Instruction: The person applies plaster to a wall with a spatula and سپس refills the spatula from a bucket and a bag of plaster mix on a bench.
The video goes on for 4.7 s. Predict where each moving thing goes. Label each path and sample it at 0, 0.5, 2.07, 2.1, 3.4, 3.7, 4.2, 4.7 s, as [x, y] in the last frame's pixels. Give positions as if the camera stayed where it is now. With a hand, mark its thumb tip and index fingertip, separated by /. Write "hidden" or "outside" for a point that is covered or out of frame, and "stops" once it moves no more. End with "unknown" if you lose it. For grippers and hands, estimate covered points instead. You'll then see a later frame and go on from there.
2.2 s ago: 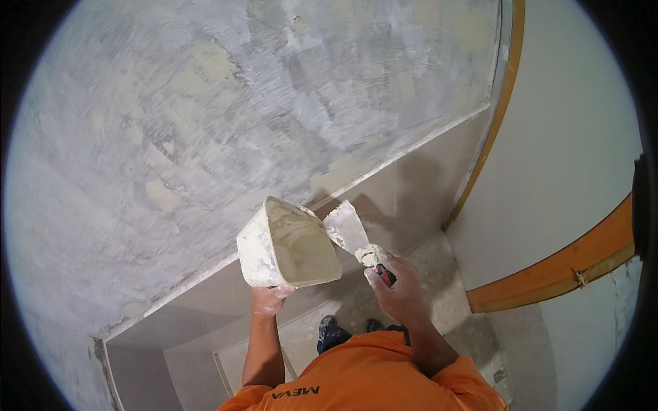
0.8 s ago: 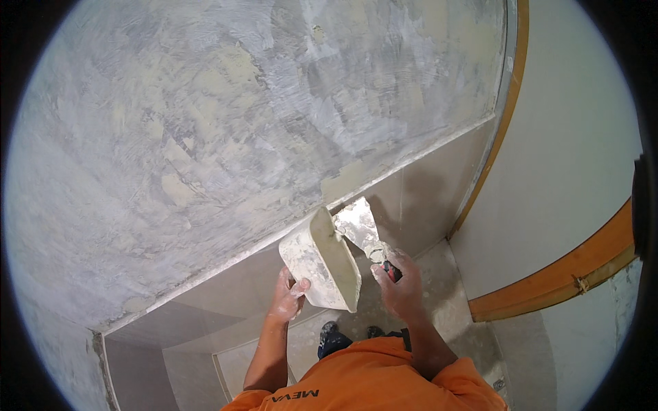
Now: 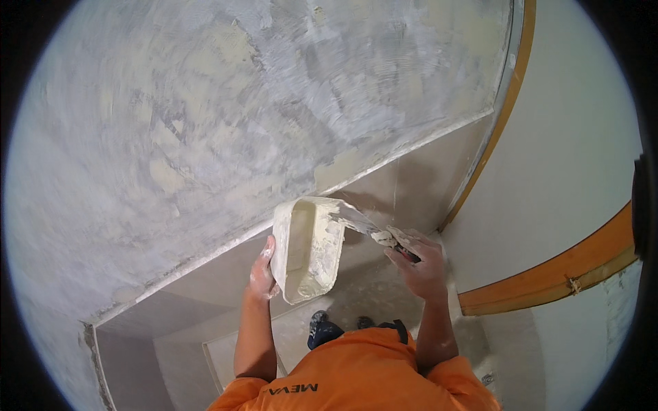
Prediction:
white plastic plaster tub: [307, 248] [309, 240] [296, 203] [296, 203] [283, 200] [257, 192] [256, 210] [331, 226]
metal spatula with black handle: [376, 232] [347, 222] [333, 233] [332, 232] [338, 234] [322, 246] [388, 257] [359, 269]
left hand: [270, 237]/[288, 232] [269, 230]/[292, 223] [253, 207]/[273, 191] [254, 205]/[274, 188] [249, 224]/[272, 202] [226, 216]/[250, 191] [222, 236]/[232, 211] [307, 214]/[308, 208]
right hand: [391, 253]/[394, 234] [365, 245]/[367, 232] [343, 257]/[343, 244] [342, 255]/[341, 243] [346, 260]/[348, 242] [352, 272]/[350, 257] [402, 287]/[410, 264] [379, 277]/[383, 265]

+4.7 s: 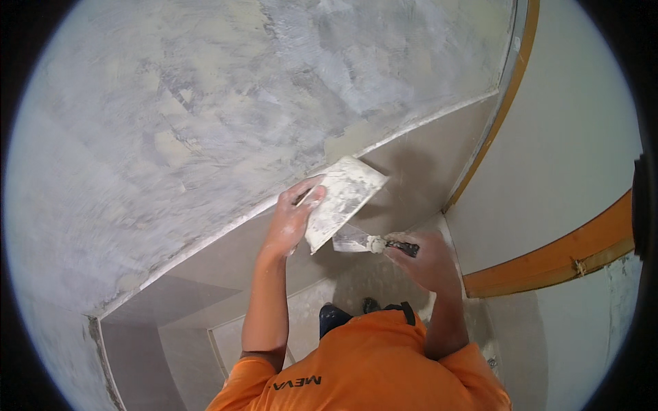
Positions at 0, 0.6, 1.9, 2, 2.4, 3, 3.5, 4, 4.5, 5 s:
white plastic plaster tub: [340, 199] [380, 209] [226, 79] [211, 87] [196, 102] [219, 95] [222, 99] [217, 109] [209, 120] [209, 119]
metal spatula with black handle: [370, 242] [377, 241] outside outside outside outside outside outside outside outside
left hand: [316, 187]/[316, 182] [374, 191]/[374, 190] [169, 115]/[202, 85] [157, 125]/[187, 93] [141, 141]/[179, 105] [165, 129]/[194, 95] [175, 134]/[201, 103] [166, 143]/[186, 113] [161, 150]/[183, 121] [162, 153]/[182, 128]
right hand: [391, 251]/[394, 239] [402, 245]/[397, 241] outside outside outside outside outside [325, 29]/[333, 3] outside [342, 12]/outside

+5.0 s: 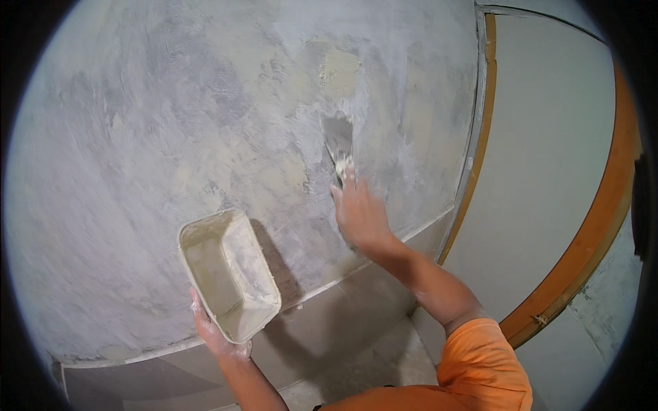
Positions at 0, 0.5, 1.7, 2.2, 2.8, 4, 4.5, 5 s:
white plastic plaster tub: [229, 274] [246, 271] [252, 275] [242, 284] [245, 269] [245, 284] [244, 282] [241, 291]
metal spatula with black handle: [340, 152] [344, 65] [358, 212] [323, 165] [316, 65] [343, 220] [315, 125] [349, 247]
left hand: [191, 297]/[204, 275] [209, 288]/[222, 267] [208, 291]/[224, 272] [205, 299]/[220, 281] [202, 284]/[218, 262] [207, 302]/[222, 287] [209, 296]/[224, 279] [205, 306]/[217, 294]
right hand: [335, 190]/[352, 170] [358, 106]/[358, 90] [377, 234]/[378, 212] [351, 201]/[350, 175] [341, 107]/[339, 98] [352, 237]/[355, 251] [339, 141]/[332, 163] [358, 256]/[357, 273]

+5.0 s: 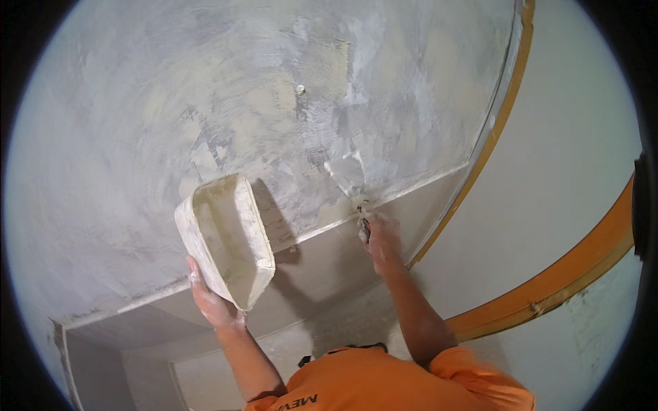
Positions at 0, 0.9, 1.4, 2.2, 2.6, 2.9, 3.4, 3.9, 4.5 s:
white plastic plaster tub: [226, 239] [221, 250] [233, 241] [223, 247] [230, 242] [242, 237] [236, 246] [230, 245] [221, 245]
metal spatula with black handle: [354, 191] [330, 149] [328, 139] [325, 135] [358, 207] [345, 167] [344, 159] [365, 211] [334, 174]
left hand: [185, 263]/[199, 244] [186, 269]/[199, 252] [194, 260]/[208, 241] [188, 265]/[200, 247] [193, 258]/[207, 241] [203, 249]/[218, 234] [199, 259]/[211, 244] [195, 259]/[209, 243] [186, 263]/[200, 244]
right hand: [363, 202]/[358, 221] [337, 171]/[338, 189] [346, 164]/[350, 192] [336, 168]/[338, 172] [367, 222]/[364, 239] [352, 201]/[354, 196] [354, 180]/[354, 196] [369, 224]/[368, 234] [342, 193]/[339, 210]

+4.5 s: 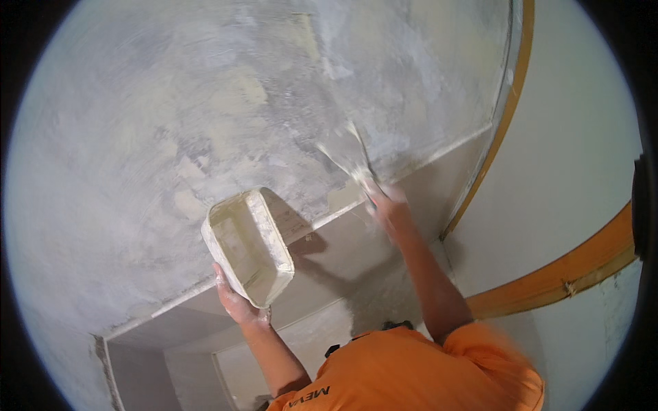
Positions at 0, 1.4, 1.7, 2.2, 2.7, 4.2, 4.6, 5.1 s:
white plastic plaster tub: [248, 247] [278, 237] [274, 223] [265, 233] [269, 222] [206, 219] [151, 212] [131, 186]
metal spatula with black handle: [355, 163] [391, 185] [359, 54] [396, 167] [359, 44] [386, 153] [433, 31] outside
left hand: [214, 267]/[227, 249] [237, 252]/[257, 234] [232, 239]/[253, 214] [226, 252]/[243, 231] [219, 240]/[242, 211] [161, 249]/[182, 216] [109, 252]/[124, 204] [84, 225]/[101, 173]
right hand: [365, 181]/[365, 200] [404, 207]/[404, 211] [388, 85]/[379, 104] [409, 180]/[413, 206] [377, 79]/[377, 105] [400, 160]/[413, 182] [463, 71]/[459, 96] outside

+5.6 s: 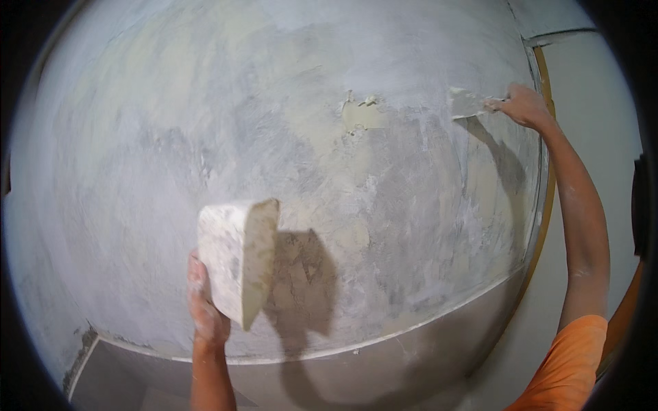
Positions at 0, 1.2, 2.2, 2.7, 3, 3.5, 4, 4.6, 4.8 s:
white plastic plaster tub: [237, 260] [251, 248] [289, 268] [319, 251] [330, 237] [330, 251] [330, 268] [326, 282] [325, 286]
metal spatula with black handle: [477, 103] [379, 121] [490, 95] [477, 115] [455, 106] [468, 151] [442, 156] [450, 131] [454, 192]
left hand: [195, 263]/[210, 242] [205, 251]/[226, 234] [245, 270]/[262, 254] [279, 247]/[292, 233] [287, 236]/[300, 224] [286, 254]/[304, 240] [290, 267]/[306, 254] unknown
right hand: [475, 105]/[501, 98] [403, 113]/[435, 104] [492, 100]/[514, 93] [489, 113]/[504, 103] [476, 116]/[488, 136] [477, 161]/[487, 179] [456, 192]/[457, 175] [468, 163]/[470, 166] [475, 219]/[476, 217]

